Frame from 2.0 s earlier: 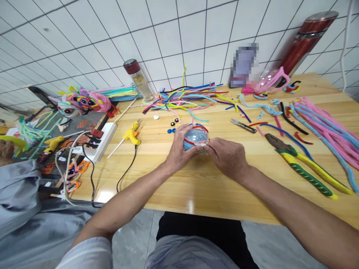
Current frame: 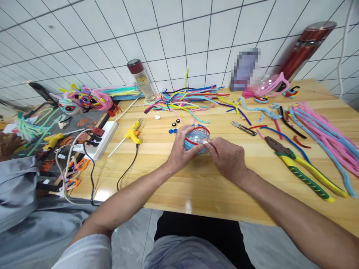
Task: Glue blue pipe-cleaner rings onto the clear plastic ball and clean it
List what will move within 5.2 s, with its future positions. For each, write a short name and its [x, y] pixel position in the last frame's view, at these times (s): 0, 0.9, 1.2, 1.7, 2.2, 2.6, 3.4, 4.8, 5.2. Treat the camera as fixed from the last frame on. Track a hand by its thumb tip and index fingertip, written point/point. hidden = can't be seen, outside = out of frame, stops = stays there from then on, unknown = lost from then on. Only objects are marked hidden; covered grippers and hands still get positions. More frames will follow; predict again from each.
small metal craft knife: [208, 143] [208, 144] [209, 142] [208, 145] [204, 151] [204, 152] [205, 152] [213, 139] [210, 140]
left hand: [204, 148]/[195, 128] [202, 146]/[194, 129] [204, 149]/[194, 130] [205, 160]/[192, 127] [197, 148]/[194, 150] [187, 138]/[187, 140] [167, 123]/[167, 136] [199, 141]/[196, 126] [202, 146]/[195, 125]
right hand: [206, 144]/[210, 147] [206, 144]/[210, 151] [208, 141]/[210, 147] [205, 146]/[211, 146] [202, 151]/[208, 153] [201, 154]/[206, 155] [204, 154]/[208, 154] [212, 140]/[214, 141] [208, 142]/[210, 142]

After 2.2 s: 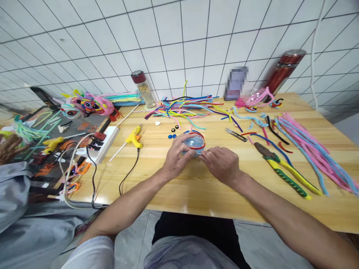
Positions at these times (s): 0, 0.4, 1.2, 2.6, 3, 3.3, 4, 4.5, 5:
small metal craft knife: [201, 155] [201, 156] [202, 156] [209, 144] [207, 145] [207, 148] [203, 151] stops
left hand: [195, 152]/[192, 155] [186, 144]/[186, 145] [169, 130]/[168, 141] [197, 146]/[194, 132] [199, 151]/[193, 132] [201, 154]/[193, 132] [201, 155]/[193, 133] stops
right hand: [199, 155]/[204, 157] [198, 158]/[203, 158] [201, 158]/[204, 158] [208, 145]/[210, 146] [205, 147]/[206, 147] [205, 149]/[206, 148] [203, 151]/[205, 150] [204, 151]/[205, 151] [203, 151]/[205, 154]

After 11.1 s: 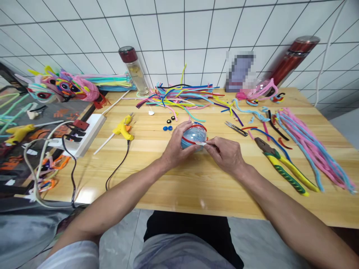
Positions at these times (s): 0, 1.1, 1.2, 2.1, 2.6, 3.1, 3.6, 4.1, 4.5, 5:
small metal craft knife: [206, 144] [205, 145] [204, 145] [212, 134] [210, 136] [209, 136] [208, 138] [208, 139] [210, 137] [224, 153]
left hand: [200, 148]/[194, 124] [202, 152]/[195, 132] [200, 149]/[196, 141] [192, 131]/[189, 129] [194, 134]/[188, 130] [192, 140]/[189, 129] [190, 137]/[189, 131] [190, 137]/[189, 132] [188, 131]/[186, 125] [173, 122]/[178, 115]
right hand: [205, 145]/[206, 145] [203, 146]/[207, 146] [202, 147]/[206, 149] [211, 137]/[212, 137] [208, 139]/[209, 139] [207, 140]/[209, 137] [203, 141]/[207, 137] [203, 143]/[207, 138] [203, 143]/[206, 136] [218, 157]/[223, 149]

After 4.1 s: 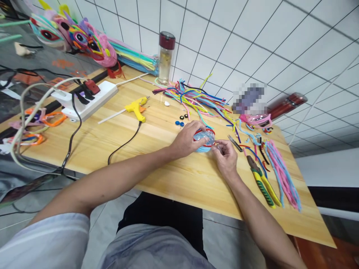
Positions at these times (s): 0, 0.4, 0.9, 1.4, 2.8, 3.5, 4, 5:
small metal craft knife: [217, 145] [218, 143] [226, 160] [222, 163] [226, 162] [229, 163] [238, 164] hidden
left hand: [206, 138]/[206, 133] [204, 132]/[203, 126] [193, 120]/[198, 115] [188, 116]/[190, 124] [199, 149]/[193, 148] [176, 108]/[172, 103] [210, 147]/[205, 126] [210, 149]/[206, 124]
right hand: [212, 147]/[215, 144] [212, 147]/[214, 142] [221, 162]/[224, 157] [220, 165]/[223, 160] [225, 164]/[225, 159] [228, 165]/[227, 160] [239, 170]/[234, 166] unknown

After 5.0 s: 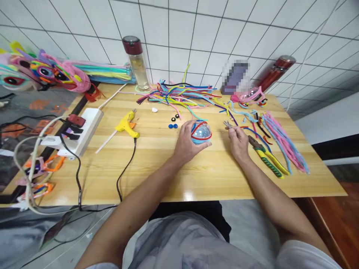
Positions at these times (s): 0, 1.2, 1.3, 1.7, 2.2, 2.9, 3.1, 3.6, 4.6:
clear plastic ball with blue and red pipe-cleaner rings: [201, 132] [204, 135] [204, 135] [204, 135] [204, 135] [205, 135] [205, 135] [205, 134] [210, 135]
left hand: [209, 143]/[197, 121] [214, 147]/[202, 123] [214, 147]/[202, 123] [214, 148]/[203, 123] [214, 149]/[202, 123] [213, 145]/[203, 124] [213, 145]/[203, 124] [213, 144]/[201, 124] [197, 130]/[192, 140]

